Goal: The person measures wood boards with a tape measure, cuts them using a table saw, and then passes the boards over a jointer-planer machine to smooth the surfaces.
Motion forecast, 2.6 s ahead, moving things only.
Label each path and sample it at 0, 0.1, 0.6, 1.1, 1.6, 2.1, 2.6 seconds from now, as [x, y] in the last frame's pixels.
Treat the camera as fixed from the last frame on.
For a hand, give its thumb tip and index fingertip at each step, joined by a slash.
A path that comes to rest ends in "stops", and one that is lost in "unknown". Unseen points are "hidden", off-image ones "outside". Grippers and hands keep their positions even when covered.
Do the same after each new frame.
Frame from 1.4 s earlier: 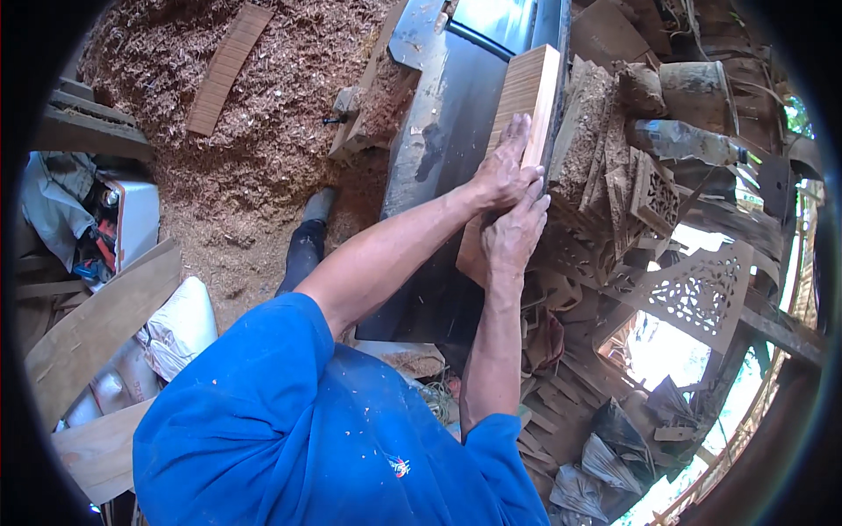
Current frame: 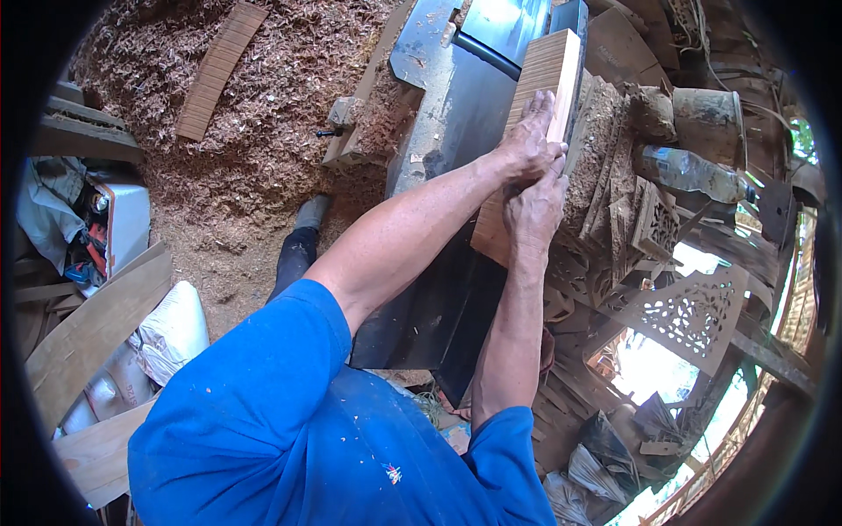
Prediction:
thick wooden board: [529, 139] [530, 136] [535, 121] [540, 111] [543, 96] [545, 81] [550, 74]
right hand: [519, 179]/[566, 157] [521, 178]/[566, 155] [527, 159]/[572, 136] [533, 139]/[579, 120] [535, 121]/[581, 99] [536, 105]/[587, 87] [542, 91]/[592, 74]

